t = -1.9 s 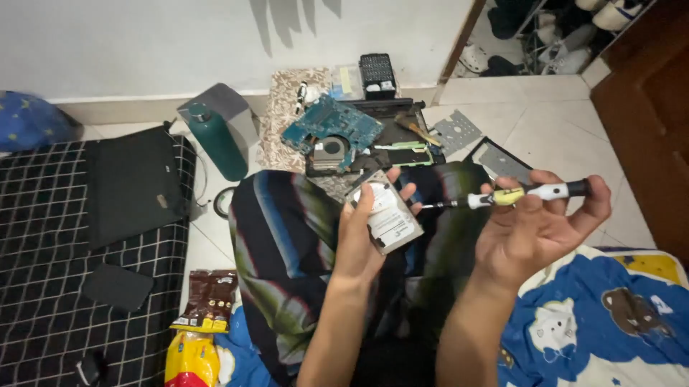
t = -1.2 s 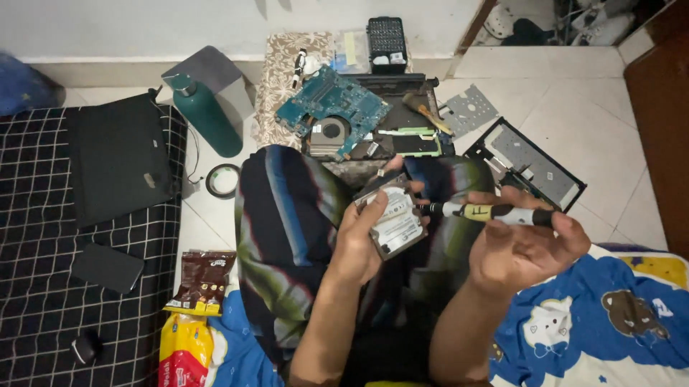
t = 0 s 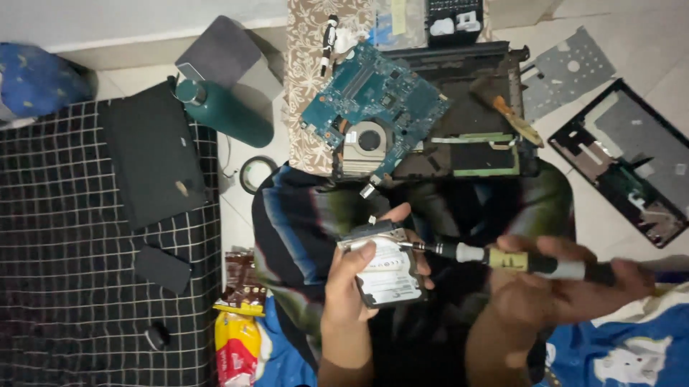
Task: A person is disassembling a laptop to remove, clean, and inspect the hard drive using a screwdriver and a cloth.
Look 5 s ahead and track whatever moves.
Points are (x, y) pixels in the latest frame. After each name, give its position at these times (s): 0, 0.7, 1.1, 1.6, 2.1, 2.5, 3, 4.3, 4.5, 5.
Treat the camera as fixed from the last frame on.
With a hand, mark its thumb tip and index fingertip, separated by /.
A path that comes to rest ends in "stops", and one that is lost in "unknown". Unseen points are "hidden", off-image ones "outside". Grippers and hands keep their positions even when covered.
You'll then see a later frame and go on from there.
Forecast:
laptop hard drive: (382, 269) (382, 271) (381, 272) (380, 270) (399, 257) (421, 242) (422, 246) (399, 250) (396, 253) (399, 268)
screwdriver with yellow label: (511, 261) (499, 281) (492, 283) (482, 281) (476, 257) (453, 214) (486, 185) (485, 273) (466, 266) (481, 269)
left hand: (373, 249)/(404, 208) (377, 256)/(396, 211) (378, 259)/(387, 209) (379, 257)/(388, 206) (404, 243)/(412, 199) (426, 217)/(435, 217) (409, 214)/(446, 210) (364, 216)/(417, 221) (357, 222)/(400, 224) (383, 257)/(412, 214)
right hand: (538, 263)/(611, 271) (504, 311)/(611, 313) (495, 316)/(610, 331) (503, 330)/(589, 325) (533, 332)/(552, 297) (437, 217)/(443, 192) (475, 197)/(496, 170) (459, 278)/(492, 257) (443, 269)/(471, 255) (460, 268)/(490, 257)

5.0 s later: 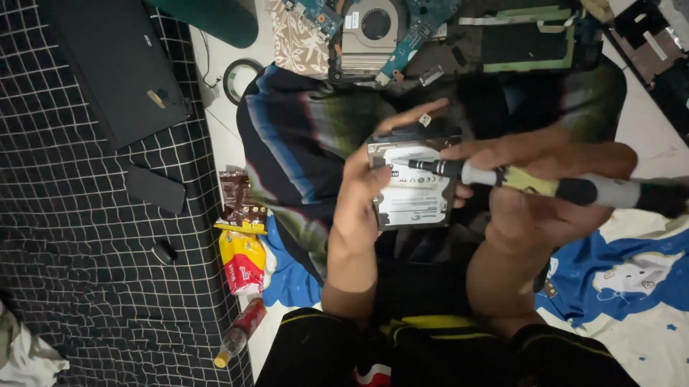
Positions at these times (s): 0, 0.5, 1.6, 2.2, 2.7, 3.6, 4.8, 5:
laptop hard drive: (413, 183) (411, 196) (414, 193) (415, 191) (412, 191) (412, 191) (388, 181) (388, 179)
screwdriver with yellow label: (532, 183) (537, 207) (535, 199) (531, 199) (524, 199) (523, 204) (497, 202) (494, 206)
left hand: (394, 168)/(434, 113) (382, 188)/(422, 126) (389, 184)/(424, 125) (390, 182)/(426, 120) (388, 189)/(422, 117) (389, 196)/(421, 119) (367, 182)/(391, 112) (367, 182)/(391, 112)
right hand: (499, 182)/(550, 167) (579, 227)/(562, 193) (507, 217)/(554, 186) (504, 226)/(551, 188) (500, 214)/(544, 188) (504, 230)/(541, 190) (475, 212)/(504, 185) (475, 216)/(502, 186)

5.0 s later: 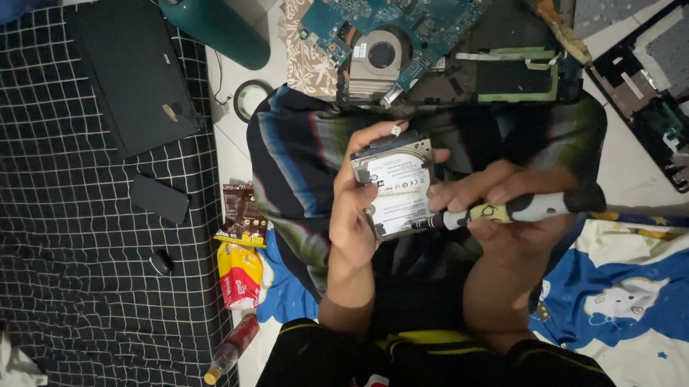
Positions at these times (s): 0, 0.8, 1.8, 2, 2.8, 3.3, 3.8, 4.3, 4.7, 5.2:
laptop hard drive: (395, 188) (398, 118) (397, 141) (396, 141) (443, 141) (427, 194) (424, 203) (430, 212) (423, 211) (424, 208)
screwdriver with yellow label: (491, 214) (470, 146) (473, 165) (472, 164) (506, 183) (571, 190) (556, 253) (555, 250) (570, 245) (579, 249)
left hand: (376, 190)/(400, 129) (396, 119)/(373, 88) (398, 151)/(377, 119) (401, 152)/(374, 123) (421, 155)/(397, 107) (410, 170)/(382, 207) (410, 177)/(368, 212) (422, 186)/(385, 218) (413, 185)/(373, 215) (415, 180)/(377, 215)
right hand: (474, 223)/(498, 196) (437, 139)/(443, 151) (432, 161)/(445, 158) (430, 164)/(443, 157) (470, 161)/(478, 139) (554, 158)/(537, 137) (507, 235)/(485, 207) (509, 213)/(478, 212) (537, 202)/(502, 202) (551, 205)/(506, 209)

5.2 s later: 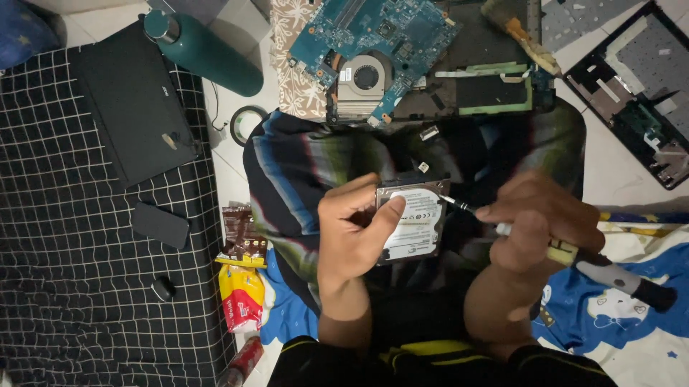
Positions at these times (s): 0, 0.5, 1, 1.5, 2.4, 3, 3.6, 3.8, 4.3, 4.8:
laptop hard drive: (410, 220) (414, 223) (401, 221) (387, 220) (374, 223) (381, 211) (393, 207) (396, 209) (404, 215) (397, 217)
screwdriver with yellow label: (558, 250) (558, 249) (563, 253) (569, 270) (464, 225) (533, 203) (522, 238) (529, 243) (521, 247) (537, 241)
left hand: (400, 194)/(368, 229) (405, 197)/(367, 228) (387, 193)/(353, 226) (369, 192)/(366, 214) (362, 219)/(364, 213) (359, 204)/(362, 201) (380, 200)/(377, 205) (381, 197)/(376, 203) (392, 198)/(386, 207) (377, 201)/(375, 209)
right hand: (526, 210)/(489, 216) (517, 215)/(492, 216) (525, 228)/(486, 218) (547, 263)/(479, 247) (400, 208)/(405, 194) (498, 172)/(472, 186) (483, 234)/(444, 204) (501, 241)/(452, 212) (493, 243)/(440, 218) (520, 223)/(457, 211)

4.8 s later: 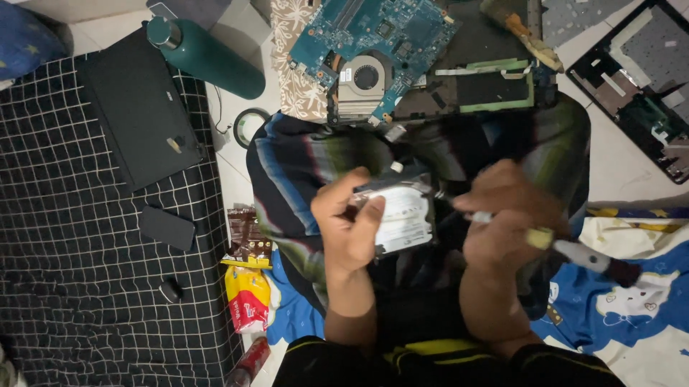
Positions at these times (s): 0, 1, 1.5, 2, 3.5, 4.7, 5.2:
laptop hard drive: (397, 216) (396, 213) (399, 185) (393, 137) (371, 159) (387, 193) (389, 187)
screwdriver with yellow label: (537, 238) (505, 232) (516, 205) (504, 188) (482, 223) (490, 242) (488, 243)
left hand: (377, 200)/(376, 208) (382, 193)/(378, 204) (386, 193)/(386, 170) (399, 181)/(418, 184) (376, 173)/(376, 169) (385, 205)/(389, 206) (387, 205)/(387, 205)
right hand: (520, 220)/(457, 209) (463, 213)/(436, 195) (495, 179)/(493, 147) (433, 178)/(471, 151) (431, 195)/(435, 193) (436, 218)/(433, 216) (428, 223)/(434, 216)

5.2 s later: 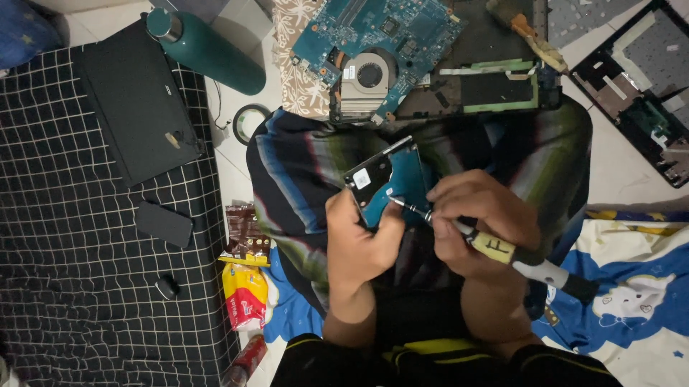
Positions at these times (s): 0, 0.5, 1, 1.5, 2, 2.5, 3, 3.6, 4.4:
laptop hard drive: (392, 188) (388, 185) (395, 196) (400, 204) (403, 213) stops
screwdriver with yellow label: (492, 246) (483, 231) (504, 241) (521, 239) (520, 243) (519, 247) (520, 247) (520, 248) (528, 250)
left hand: (389, 206)/(389, 206) (385, 199)/(385, 200) (393, 206)/(393, 214) (402, 209)/(400, 213) (400, 219)/(399, 222) (401, 221)/(401, 222) stops
right hand: (432, 225)/(438, 218) (424, 220)/(434, 209) (440, 219)/(444, 207) (461, 213)/(461, 206) (458, 221)/(456, 208) (455, 224)/(459, 213) (458, 225)/(457, 212) (456, 225)/(455, 212) (467, 228)/(465, 213)

